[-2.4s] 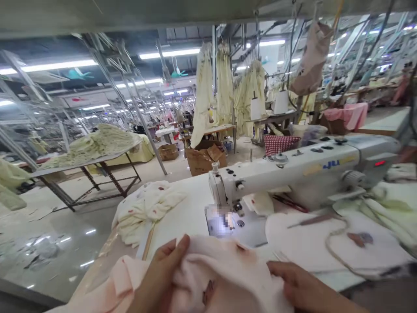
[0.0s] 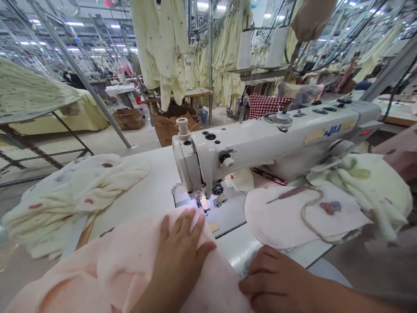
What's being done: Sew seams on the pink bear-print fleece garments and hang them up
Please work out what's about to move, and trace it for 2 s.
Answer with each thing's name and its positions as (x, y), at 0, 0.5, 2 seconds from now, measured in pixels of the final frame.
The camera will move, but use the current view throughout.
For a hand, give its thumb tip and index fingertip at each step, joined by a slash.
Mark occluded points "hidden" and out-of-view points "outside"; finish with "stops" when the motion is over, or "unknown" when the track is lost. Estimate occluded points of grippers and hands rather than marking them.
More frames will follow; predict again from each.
pink bear-print fleece garment: (130, 270) (142, 257) (118, 248)
left hand: (206, 238)/(204, 216) (205, 226)/(206, 212) (200, 232)/(198, 214)
right hand: (259, 311)/outside (248, 289)/(242, 293) (210, 241)/(203, 243)

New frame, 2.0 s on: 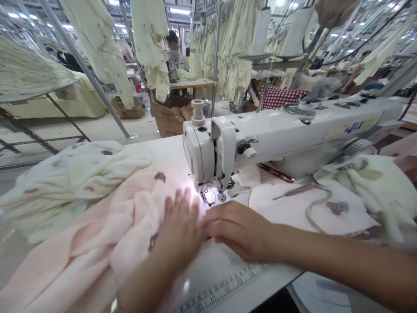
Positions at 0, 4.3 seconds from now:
pink bear-print fleece garment: (121, 239) (178, 266)
left hand: (204, 226)/(202, 208) (197, 208)/(199, 212)
right hand: (218, 237)/(210, 237) (270, 307)/(246, 286)

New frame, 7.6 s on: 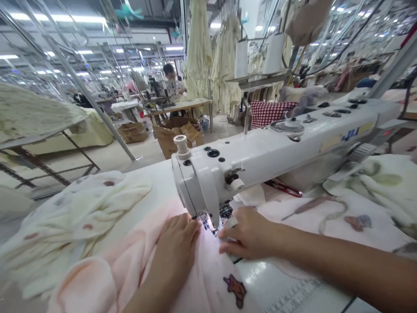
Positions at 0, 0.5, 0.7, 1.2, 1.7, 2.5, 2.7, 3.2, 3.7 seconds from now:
pink bear-print fleece garment: (143, 270) (150, 254) (159, 243) (141, 260) (138, 263) (132, 252) (137, 249) (138, 253) (140, 250)
left hand: (196, 229)/(200, 229) (191, 233)/(196, 220) unknown
right hand: (219, 251)/(223, 240) (225, 241)/(228, 244) (227, 215)/(231, 220) (220, 270)/(215, 251) (222, 275)/(219, 265) (213, 265)/(213, 243) (215, 257)/(210, 240) (216, 268)/(216, 250) (215, 268)/(217, 251)

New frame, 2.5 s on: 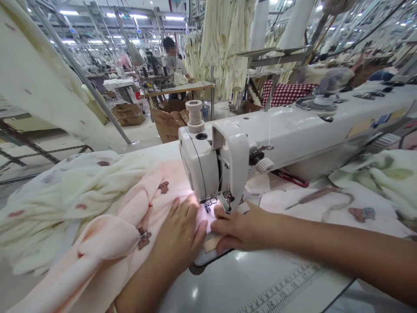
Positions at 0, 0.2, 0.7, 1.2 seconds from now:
pink bear-print fleece garment: (130, 235) (135, 231) (137, 235) (139, 233)
left hand: (202, 223)/(203, 211) (200, 215)/(202, 209) (205, 225)/(208, 215) (207, 224)/(209, 222)
right hand: (215, 250)/(215, 229) (217, 242)/(212, 226) (219, 253)/(218, 235) (218, 252)/(219, 236)

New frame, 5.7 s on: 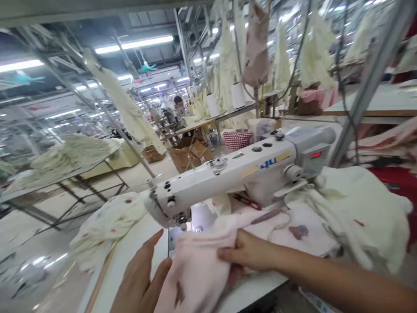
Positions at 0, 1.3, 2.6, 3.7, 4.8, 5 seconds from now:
pink bear-print fleece garment: (199, 270) (243, 235) hidden outside outside outside
right hand: (212, 258)/(211, 265) (247, 258)/(248, 234) unknown

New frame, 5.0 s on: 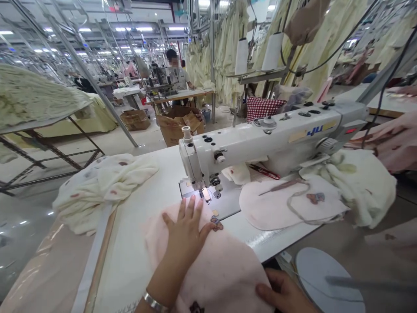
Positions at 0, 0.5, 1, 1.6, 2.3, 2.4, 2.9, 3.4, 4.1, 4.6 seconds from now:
pink bear-print fleece garment: (212, 265) (206, 261) (184, 261) (192, 254) (202, 270) (209, 274) (212, 274) (200, 267) (191, 249) (190, 237)
rounded pale pink fabric piece: (289, 203) (289, 203) (262, 187) (234, 232) (246, 226) (277, 231) (277, 242) (220, 266) (223, 262) (223, 261)
left hand: (208, 218)/(202, 200) (216, 227)/(208, 206) (240, 239)/(226, 210) (198, 246)/(201, 244) (204, 234)/(204, 238) (201, 240)/(200, 251) (210, 225)/(214, 221) (195, 206)/(198, 211) (204, 205)/(207, 208) (206, 215)/(206, 200)
right hand: (257, 288)/(250, 292) (263, 297)/(267, 299) (282, 179)/(283, 162) (279, 195)/(269, 190) (255, 194)/(249, 201) (275, 198)/(267, 201) (315, 218)/(309, 225) unknown

